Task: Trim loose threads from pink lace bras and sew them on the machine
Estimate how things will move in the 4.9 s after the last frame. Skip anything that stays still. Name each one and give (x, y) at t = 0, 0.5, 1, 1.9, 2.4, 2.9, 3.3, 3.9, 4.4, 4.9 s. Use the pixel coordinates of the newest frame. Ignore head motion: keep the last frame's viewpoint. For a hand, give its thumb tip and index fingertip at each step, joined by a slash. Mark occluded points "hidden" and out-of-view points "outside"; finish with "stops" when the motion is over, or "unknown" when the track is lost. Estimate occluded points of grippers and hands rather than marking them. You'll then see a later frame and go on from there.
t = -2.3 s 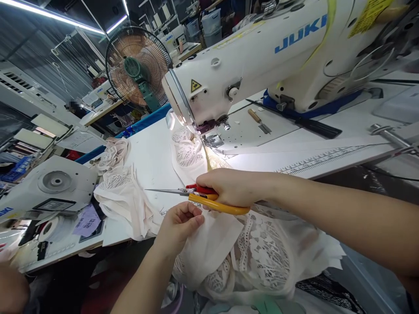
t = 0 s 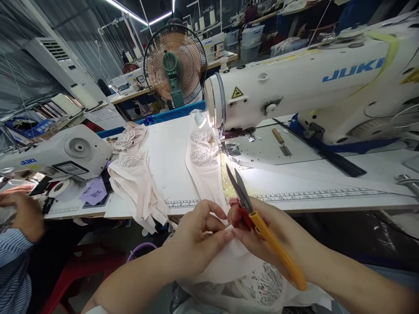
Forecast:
scissors with orange and red handles: (259, 225) hidden hidden (260, 241) (275, 248) (289, 253) (288, 215) (260, 214) (259, 226) (257, 237)
pale pink lace bra: (229, 266) (242, 263) (232, 275) (230, 270) (232, 277) (244, 274) (256, 279) (243, 273) (236, 272) (236, 272)
left hand: (233, 230)/(224, 221) (208, 239)/(213, 241) (227, 246)/(231, 249) (226, 240)/(229, 241) (186, 237)/(187, 239) (220, 227)/(217, 222) (248, 229)/(251, 201) (239, 218)/(230, 227) (229, 214)/(221, 223) (228, 217)/(220, 221)

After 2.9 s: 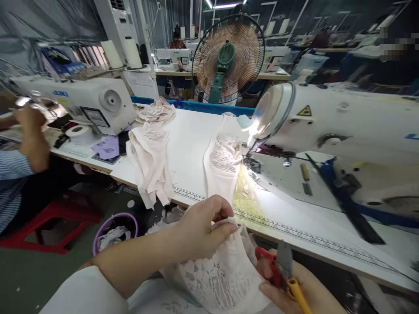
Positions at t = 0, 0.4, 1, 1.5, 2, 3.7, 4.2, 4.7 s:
scissors with orange and red handles: (285, 277) (313, 245) (283, 232) (273, 242) (263, 251) hidden hidden (289, 228)
pale pink lace bra: (219, 275) (236, 279) (221, 264) (213, 260) (213, 261) hidden (229, 261) (229, 261)
pale pink lace bra: (223, 160) (223, 160) (223, 160) (223, 160) (223, 160) (223, 160) (224, 165) (199, 169)
left hand: (233, 227)/(229, 221) (261, 240)/(279, 216) (253, 227)/(240, 231) (243, 219)/(231, 223) (242, 221)/(231, 221) unknown
right hand: (260, 284)/(272, 287) (271, 236)/(281, 238) (268, 236)/(263, 229) unknown

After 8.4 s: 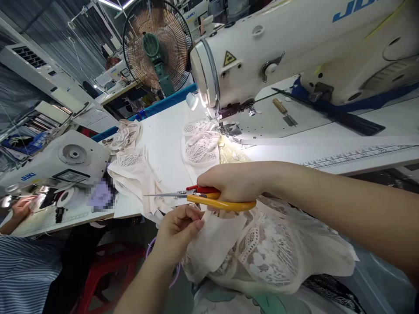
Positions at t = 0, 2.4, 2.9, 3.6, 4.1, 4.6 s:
scissors with orange and red handles: (203, 198) (239, 246) (273, 235) (370, 203) (309, 215) (273, 230)
pale pink lace bra: (213, 246) (203, 264) (206, 263) (266, 254) (248, 260) (228, 257)
left hand: (204, 220)/(198, 225) (195, 226)/(194, 229) (195, 228)/(195, 235) (221, 249)/(228, 247) (228, 248)/(221, 260) (196, 230)/(206, 226)
right hand: (212, 206)/(214, 201) (237, 267)/(255, 252) unknown

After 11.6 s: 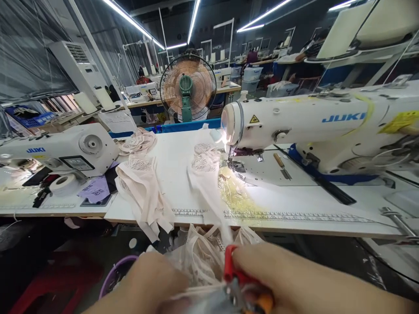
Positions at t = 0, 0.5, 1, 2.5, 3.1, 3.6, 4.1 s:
scissors with orange and red handles: (240, 288) (221, 218) (214, 207) hidden (250, 238) (253, 247) (257, 256)
pale pink lace bra: (196, 292) (209, 267) (209, 258) (194, 262) (213, 274) (231, 262) (221, 280)
left hand: (190, 300)/(185, 296) (193, 245)/(196, 242) (211, 225)/(201, 226) (199, 216)/(194, 226) (220, 241)/(210, 239) (205, 245)/(210, 246) (222, 251)/(220, 256)
right hand: (252, 299)/(248, 299) (225, 230)/(231, 223) (223, 220)/(225, 214) unknown

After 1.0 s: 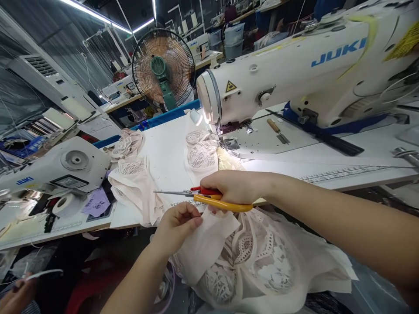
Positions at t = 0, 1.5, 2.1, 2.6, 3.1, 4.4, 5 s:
scissors with orange and red handles: (204, 198) hidden (245, 222) (251, 230) (256, 238) (276, 183) (268, 213)
pale pink lace bra: (208, 251) (194, 258) (212, 268) (233, 248) (223, 271) (239, 261) (231, 246)
left hand: (204, 218)/(197, 219) (191, 210)/(190, 220) (213, 234)/(206, 231) (205, 237)/(210, 236) (219, 242)/(219, 246) (244, 206)/(238, 182) (233, 195)/(217, 209)

